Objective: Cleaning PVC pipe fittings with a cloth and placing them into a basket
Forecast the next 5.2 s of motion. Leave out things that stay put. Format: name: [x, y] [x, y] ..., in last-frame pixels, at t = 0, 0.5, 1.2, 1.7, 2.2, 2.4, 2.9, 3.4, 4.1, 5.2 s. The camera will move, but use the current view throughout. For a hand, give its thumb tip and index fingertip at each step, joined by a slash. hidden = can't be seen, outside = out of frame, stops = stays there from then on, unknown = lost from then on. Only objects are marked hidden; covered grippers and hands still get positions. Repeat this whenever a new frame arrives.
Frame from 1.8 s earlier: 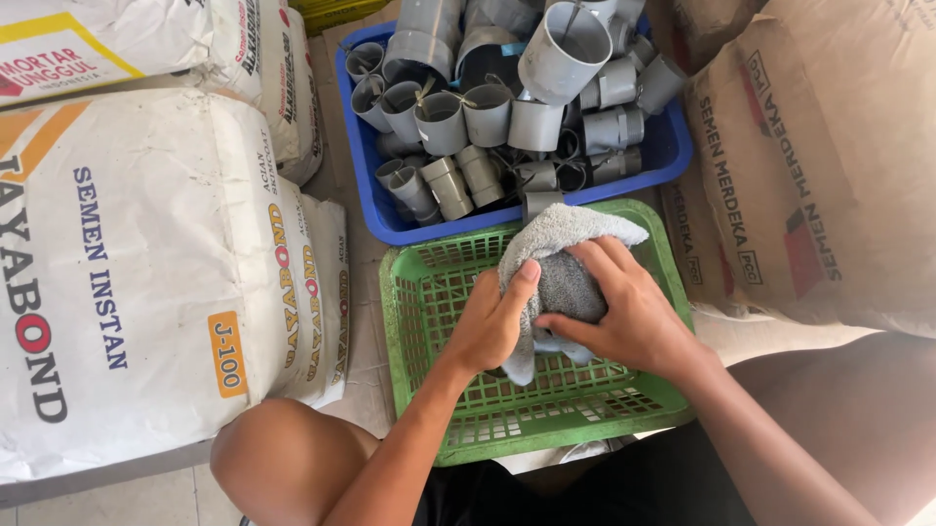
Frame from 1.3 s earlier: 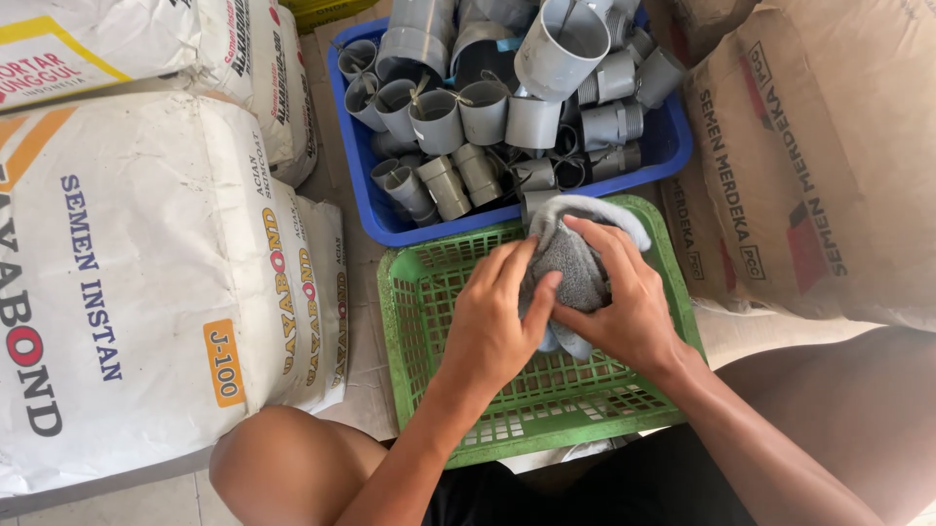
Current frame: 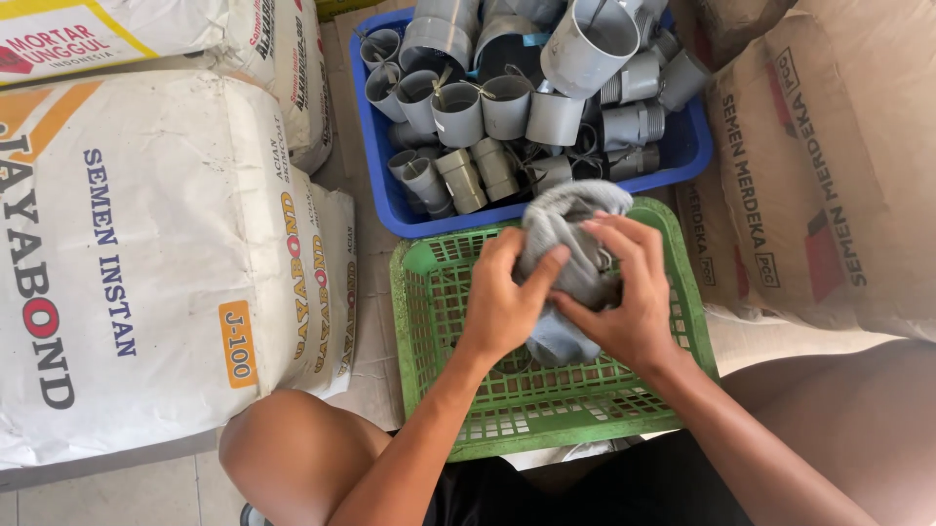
grey cloth: [570, 257] [546, 222] [564, 246] [575, 271] [581, 260] [579, 256] [567, 254] [553, 243] [568, 251] [438, 268]
left hand: [570, 251]/[542, 256] [552, 250]/[546, 231] [547, 246]/[532, 243] [562, 259]/[569, 262] [580, 265]/[558, 246] [571, 262]/[555, 240] [535, 242]/[546, 205] [517, 237]/[523, 221] [579, 267]/[538, 206] [413, 201]/[404, 187]
right hand: [553, 283]/[591, 223] [557, 295]/[577, 237] [562, 315]/[599, 299] [609, 240]/[601, 257] [613, 245]/[622, 274] [610, 268]/[607, 288] [578, 271]/[603, 270] [610, 276]/[610, 257] [583, 287]/[590, 285] [486, 349]/[495, 341]

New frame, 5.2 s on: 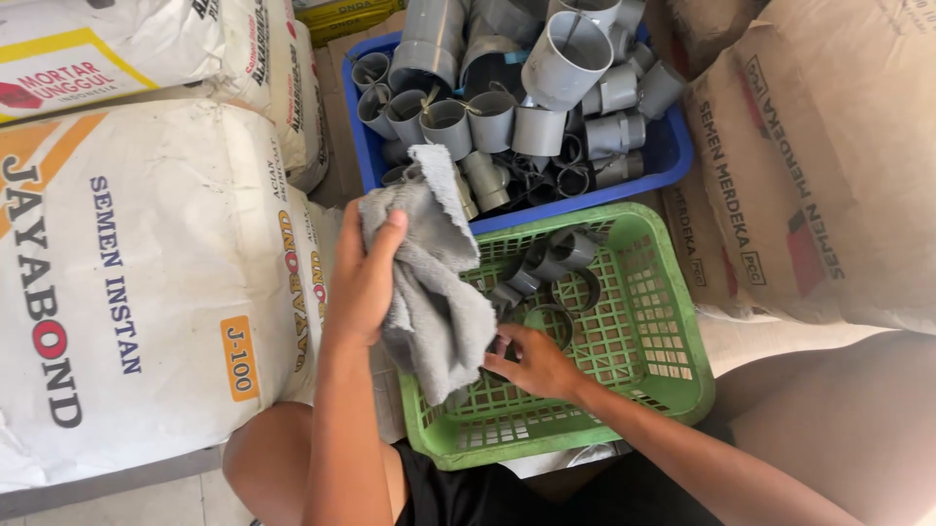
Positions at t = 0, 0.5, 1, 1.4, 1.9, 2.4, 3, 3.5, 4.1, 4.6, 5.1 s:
grey cloth: [430, 278] [383, 258] [420, 273] [517, 267] [538, 220] [629, 185] [547, 244] [652, 227] [557, 253] [594, 209] [580, 248]
tied bunch of grey PVC fittings: [529, 278] [507, 300] [528, 279] [552, 288] [553, 289] [513, 260] [553, 312] [537, 292] [535, 326] [587, 254] [545, 264]
left hand: [403, 214]/[396, 201] [343, 201]/[332, 189] [366, 212]/[350, 172] [519, 240]/[543, 218] [559, 295]/[541, 254] [543, 265]/[523, 226] [519, 268]/[490, 208] [528, 263]/[536, 288] [540, 250]/[545, 248] [539, 270]/[517, 225] [532, 261]/[542, 231]
right hand: [483, 357]/[492, 349] [469, 383]/[482, 371] [513, 309]/[494, 276] [570, 267]/[554, 212] [627, 251]/[552, 203] [724, 161]/[702, 186] [570, 274]/[559, 259] [562, 307]/[579, 228] [539, 348]/[546, 276] [600, 245]/[625, 203] [558, 272]/[571, 275]

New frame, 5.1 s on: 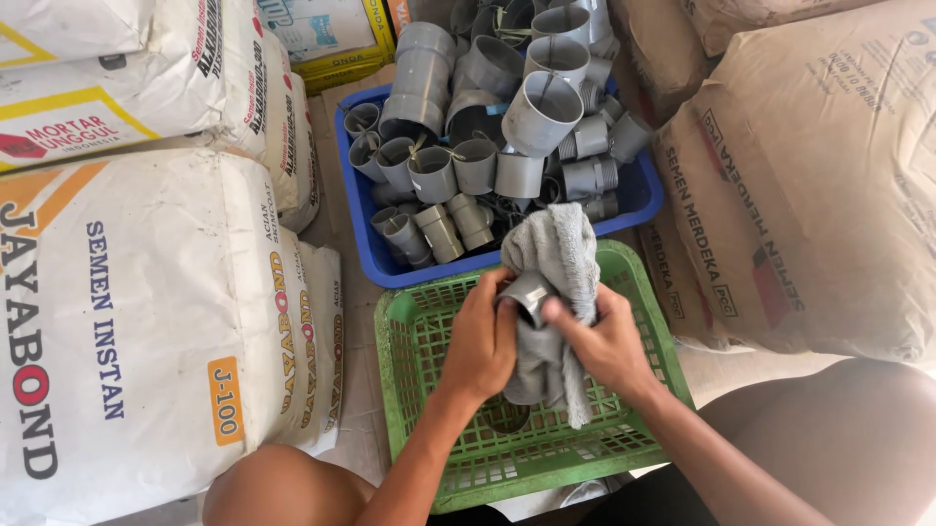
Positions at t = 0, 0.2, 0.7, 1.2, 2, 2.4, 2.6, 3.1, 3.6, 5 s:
grey cloth: [559, 285] [573, 308] [548, 275] [540, 322] [587, 273] [548, 306] [576, 300] [567, 280] [574, 282] [593, 280]
tied bunch of grey PVC fittings: [526, 301] [491, 278] hidden hidden [549, 296] hidden hidden hidden hidden [536, 300]
left hand: [513, 298]/[522, 270] [465, 277]/[486, 235] [515, 314]/[524, 275] [543, 364]/[514, 253] [565, 325]/[542, 265] [496, 293]/[523, 266] [505, 291]/[545, 276] [518, 298]/[514, 274] [531, 312]/[535, 289] [547, 322]/[509, 246]
right hand: [539, 308]/[551, 311] [591, 270]/[590, 286] [558, 328]/[548, 310] [530, 382]/[523, 303] [575, 250]/[577, 259] [585, 263]/[571, 281] [631, 253]/[601, 247] [545, 330]/[561, 289] [588, 254]/[591, 264] [566, 322]/[577, 300]

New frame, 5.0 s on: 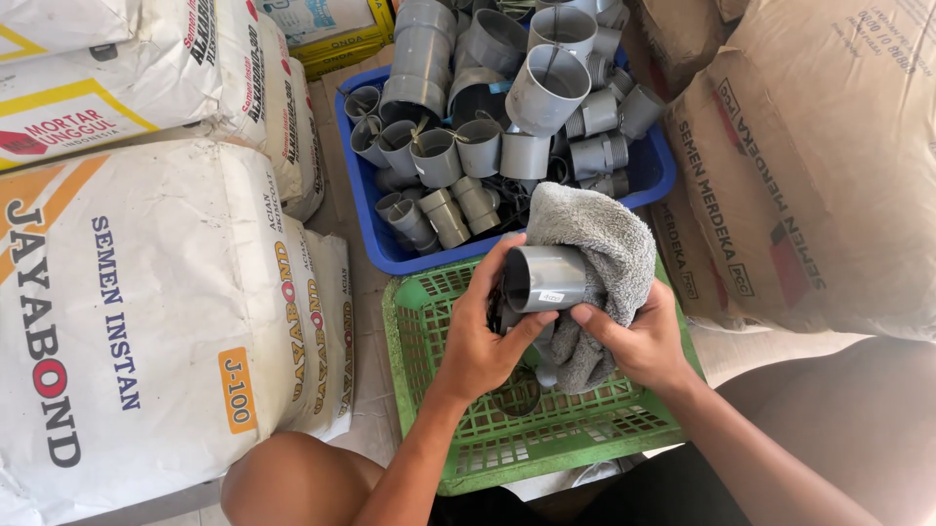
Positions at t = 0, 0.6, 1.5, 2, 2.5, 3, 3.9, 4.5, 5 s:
grey cloth: [600, 263] [607, 264] [579, 246] [577, 304] [594, 297] [492, 231] [520, 246] [519, 249] [524, 287]
tied bunch of grey PVC fittings: [541, 285] [535, 296] [562, 289] [531, 300] [556, 358] [514, 284] [588, 292] [580, 294] [571, 310]
left hand: [552, 308]/[512, 230] [551, 326]/[508, 251] [560, 306]/[536, 251] [496, 275]/[538, 260] [535, 307]/[571, 327] [483, 258]/[512, 238] [526, 297]/[547, 260] [542, 306]/[557, 316] [536, 300]/[534, 269]
right hand: [573, 307]/[584, 284] [582, 312]/[591, 287] [586, 280]/[602, 238] [586, 323]/[549, 300] [602, 257]/[568, 273] [541, 342]/[541, 264] [584, 317]/[626, 220] [572, 316]/[601, 238] [587, 318]/[585, 246]

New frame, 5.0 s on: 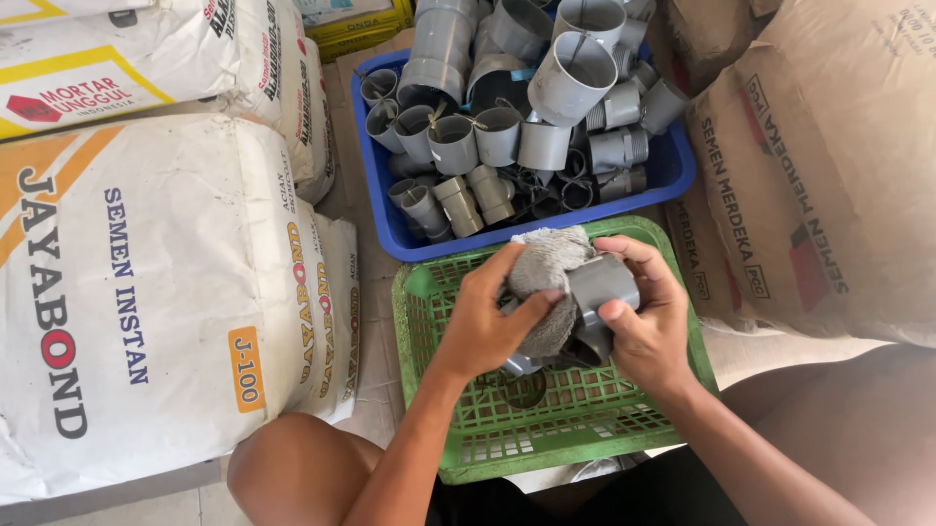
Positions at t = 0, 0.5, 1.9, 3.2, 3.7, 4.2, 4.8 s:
grey cloth: [546, 278] [575, 261] [543, 278] [713, 193] [718, 195] [542, 309] [553, 341]
tied bunch of grey PVC fittings: [592, 304] [618, 284] [559, 371] [521, 338] [520, 285] [480, 293] [486, 301]
left hand: [558, 292]/[556, 261] [591, 319]/[587, 271] [493, 246]/[525, 231] [581, 393]/[585, 360] [521, 270]/[516, 288] [435, 242]/[466, 251] [439, 251]/[465, 259]
right hand: [610, 312]/[608, 240] [621, 271]/[676, 230] [717, 280]/[655, 338] [733, 195]/[749, 170] [736, 207]/[789, 146] [547, 361]/[542, 310] [572, 353]/[548, 321]

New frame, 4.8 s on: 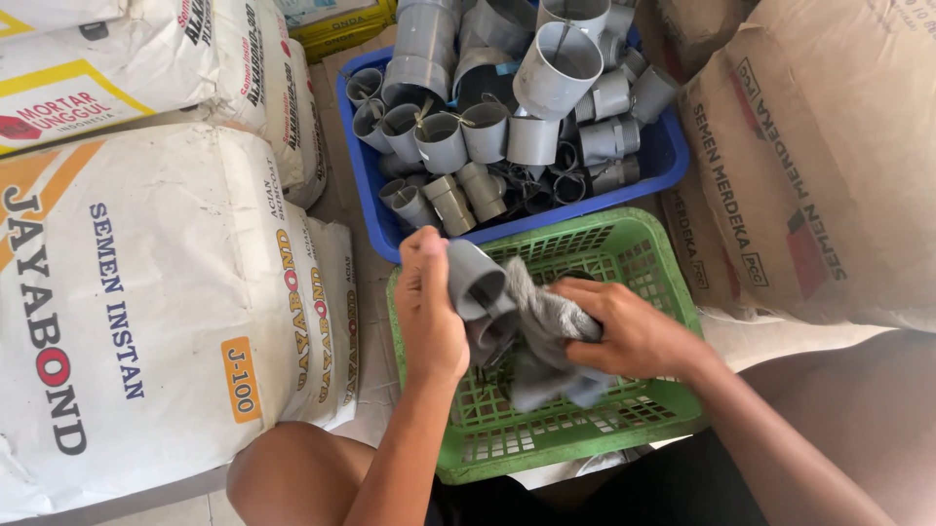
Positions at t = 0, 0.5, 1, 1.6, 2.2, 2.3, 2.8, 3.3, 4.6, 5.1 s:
grey cloth: [548, 336] [580, 237] [576, 247] [494, 232] [520, 287] [527, 281] [515, 286] [526, 265] [547, 221] [531, 244]
tied bunch of grey PVC fittings: [478, 300] [549, 292] [565, 313] [558, 306] [587, 275] [590, 277] [581, 283] [563, 307] [563, 273] [552, 291]
left hand: [428, 251]/[455, 257] [529, 277]/[552, 289] [581, 332]/[530, 213] [502, 250]/[503, 234] [538, 298]/[543, 264] [549, 315]/[560, 274] [525, 298]/[527, 321] [516, 270]/[550, 241] [581, 301]/[540, 257] [588, 319]/[533, 278]
right hand: [569, 347]/[543, 316] [527, 359]/[606, 228] [564, 353]/[586, 236] [544, 324]/[567, 247] [561, 313]/[593, 231] [562, 313]/[594, 235] [558, 315]/[583, 241] [554, 353]/[571, 266] [537, 290]/[588, 205] [540, 331]/[565, 226]

